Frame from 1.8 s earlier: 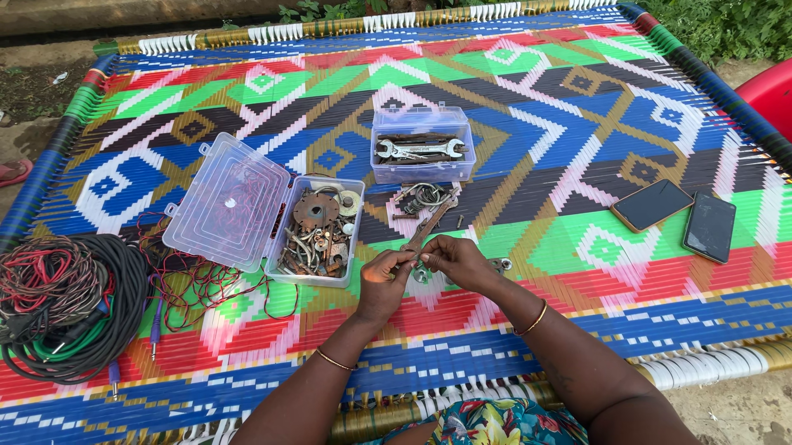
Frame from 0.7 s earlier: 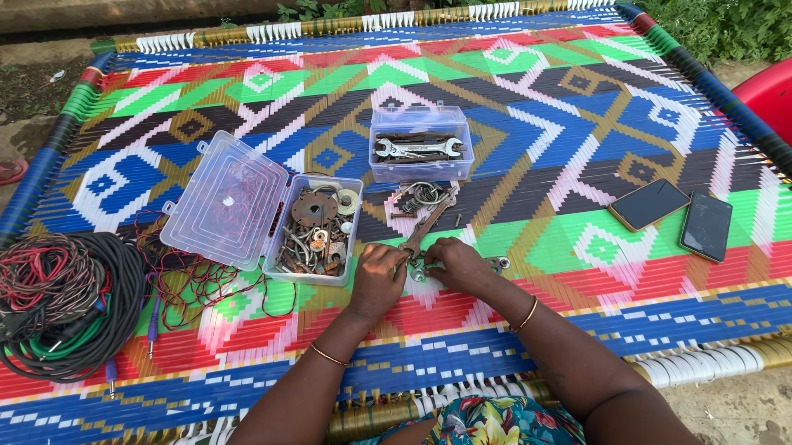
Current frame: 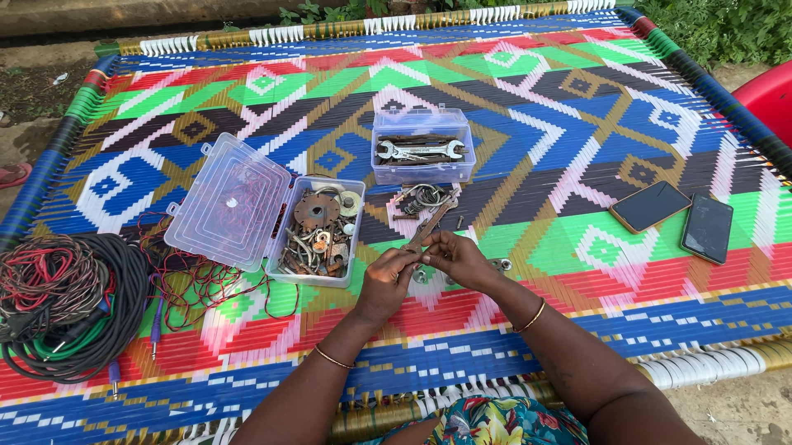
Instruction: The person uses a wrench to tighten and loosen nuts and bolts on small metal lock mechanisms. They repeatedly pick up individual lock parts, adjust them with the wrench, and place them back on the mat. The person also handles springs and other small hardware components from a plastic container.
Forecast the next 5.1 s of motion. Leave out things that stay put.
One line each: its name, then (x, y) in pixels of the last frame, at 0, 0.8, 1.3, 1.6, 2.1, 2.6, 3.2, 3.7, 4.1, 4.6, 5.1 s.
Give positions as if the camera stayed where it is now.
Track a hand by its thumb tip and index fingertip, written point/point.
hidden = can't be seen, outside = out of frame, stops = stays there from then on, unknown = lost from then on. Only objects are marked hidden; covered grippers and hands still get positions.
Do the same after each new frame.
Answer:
small dark washer: (449, 281) (449, 281) (449, 281) (449, 281) (449, 281) (449, 281) (449, 281) hidden hidden hidden (429, 262)
left hand: (417, 265)/(421, 255) (397, 258)/(397, 251) (409, 272)/(412, 263) (410, 273)/(411, 265) (412, 274)/(412, 266) (419, 273)/(417, 247) (357, 233)/(348, 225) (403, 267)/(403, 254) (412, 275)/(411, 262) (413, 276)/(413, 266) (424, 277)/(424, 257)
right hand: (427, 260)/(426, 249) (431, 272)/(430, 264) (432, 267)/(430, 260) (428, 270)/(427, 256) (430, 268)/(428, 263) (427, 265)/(423, 255) (438, 261)/(449, 223) (430, 275)/(431, 248) (448, 272)/(442, 269) (456, 283)/(452, 277) (432, 263)/(428, 246)

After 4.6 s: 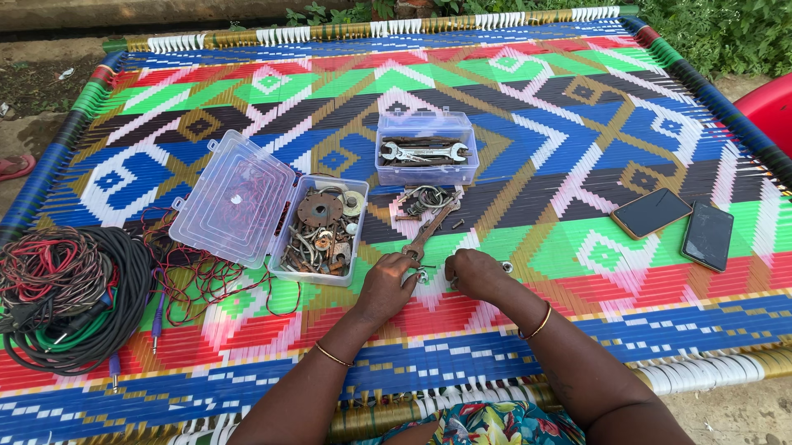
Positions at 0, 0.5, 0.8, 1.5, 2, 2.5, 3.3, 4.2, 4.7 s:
shiny silver nut: (423, 277) (423, 277) (423, 277) hidden hidden hidden hidden (426, 263) (386, 239)
left hand: (415, 276)/(416, 266) (426, 277)/(426, 257) (420, 268)/(422, 254) (379, 245)/(379, 235) (414, 273)/(416, 263) (416, 276)/(419, 266) (418, 280)/(419, 269) (425, 284)/(422, 259) (394, 248)/(384, 229)
right hand: (458, 284)/(453, 279) (434, 264)/(431, 246) (425, 262)/(421, 243) (429, 273)/(418, 261) (436, 271)/(433, 268) (432, 275)/(435, 270) (432, 285)/(434, 275) (434, 259)/(427, 248) (428, 263)/(425, 243)

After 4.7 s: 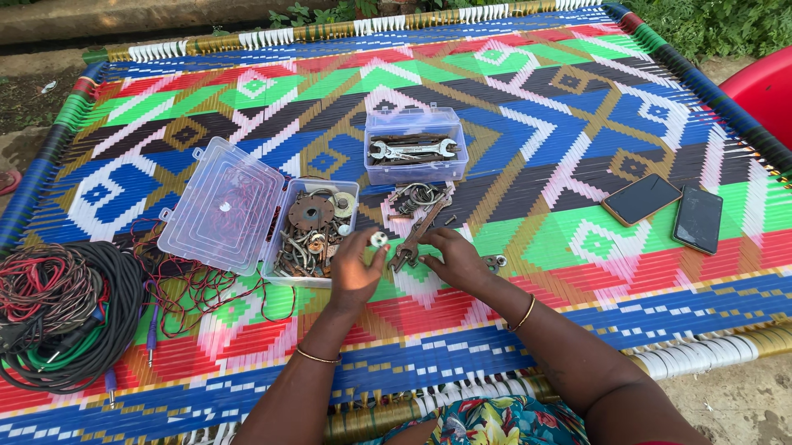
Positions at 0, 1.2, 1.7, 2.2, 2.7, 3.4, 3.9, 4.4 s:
large grey washer: (490, 261) hidden hidden hidden hidden hidden (436, 252) (420, 259)
left hand: (387, 248)/(376, 230) (409, 282)/(409, 264) (418, 270)/(412, 258) (354, 238)/(350, 233) (389, 262)/(386, 239) (407, 281)/(403, 257) (407, 278)/(402, 255) (418, 272)/(413, 249)
right hand: (422, 261)/(419, 241) (443, 267)/(440, 266) (425, 251)/(419, 246) (437, 248)/(456, 213) (423, 257)/(444, 226) (466, 271)/(466, 258) (433, 261)/(432, 248) (423, 256)/(419, 244)

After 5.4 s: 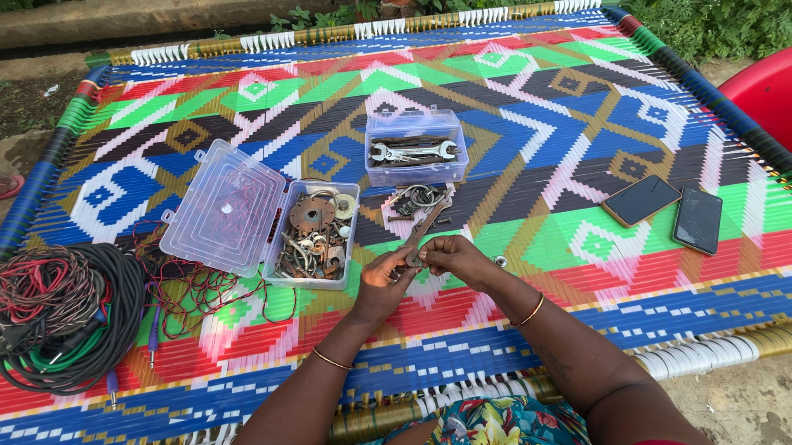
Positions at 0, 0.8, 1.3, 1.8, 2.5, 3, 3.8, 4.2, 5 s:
long rusty wrench: (424, 226) (424, 226) (424, 226) (424, 226) (424, 226) (424, 226) (426, 226) (435, 223) (445, 221)
large grey washer: (415, 258) (303, 241) hidden hidden hidden hidden hidden hidden hidden
dark hex nut: hidden (443, 263) (418, 261) (407, 258) stops
left hand: (419, 271)/(415, 247) (312, 235)/(292, 217) (418, 277)/(413, 249) (414, 268)/(407, 247) stops
right hand: (422, 253)/(419, 261) (446, 270)/(441, 260) (423, 264)/(416, 248) (422, 250)/(418, 241) (445, 276)/(440, 272) (423, 275)/(418, 244) (418, 271)/(412, 255) (429, 268)/(425, 257) (457, 266)/(437, 252)

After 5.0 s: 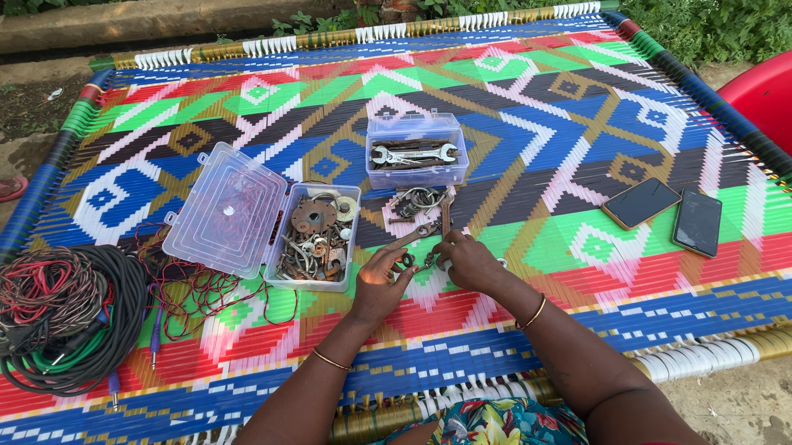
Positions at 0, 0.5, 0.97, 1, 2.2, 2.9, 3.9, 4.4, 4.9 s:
left hand: (415, 270)/(407, 250) (412, 272)/(406, 251) (411, 265)/(410, 258) (410, 264)/(410, 259) (334, 233)/(328, 218) (399, 256)/(403, 253) (322, 232)/(320, 220) (414, 274)/(411, 251) (416, 271)/(414, 256)
right hand: (457, 268)/(437, 254) (426, 274)/(422, 266) (428, 268)/(426, 265) (428, 269)/(426, 265) (423, 263)/(421, 257) (426, 274)/(420, 255) (434, 262)/(429, 257) (419, 262)/(416, 251) (419, 258)/(414, 251)

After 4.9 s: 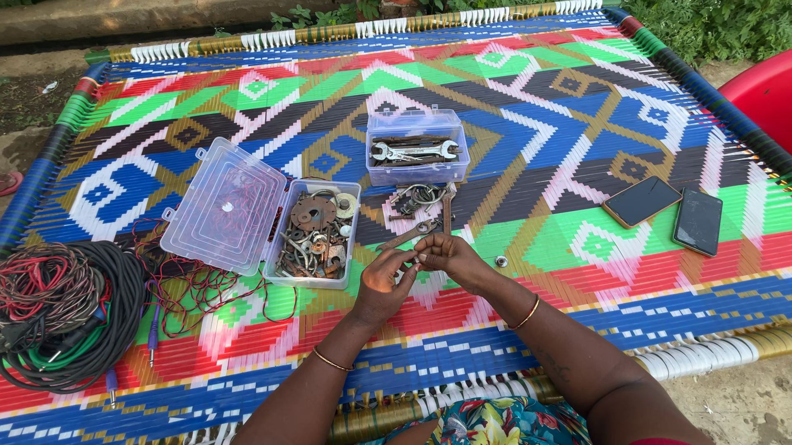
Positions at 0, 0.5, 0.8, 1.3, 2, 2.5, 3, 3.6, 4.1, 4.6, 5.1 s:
left hand: (417, 268)/(415, 254) (375, 249)/(373, 232) (311, 244)/(301, 232) (413, 271)/(410, 247) (375, 246)/(371, 235) (370, 247)/(364, 222) (406, 269)/(404, 245) (413, 267)/(414, 252) (416, 269)/(415, 253) (328, 235)/(322, 225) (406, 276)/(394, 240)
right hand: (420, 256)/(415, 249) (433, 266)/(425, 262) (426, 266)/(422, 263) (423, 256)/(416, 237) (417, 261)/(412, 233) (412, 272)/(406, 251) (418, 257)/(411, 244) (418, 257)/(407, 237) (418, 254)/(410, 244) (428, 245)/(428, 233) (425, 258)/(436, 227)

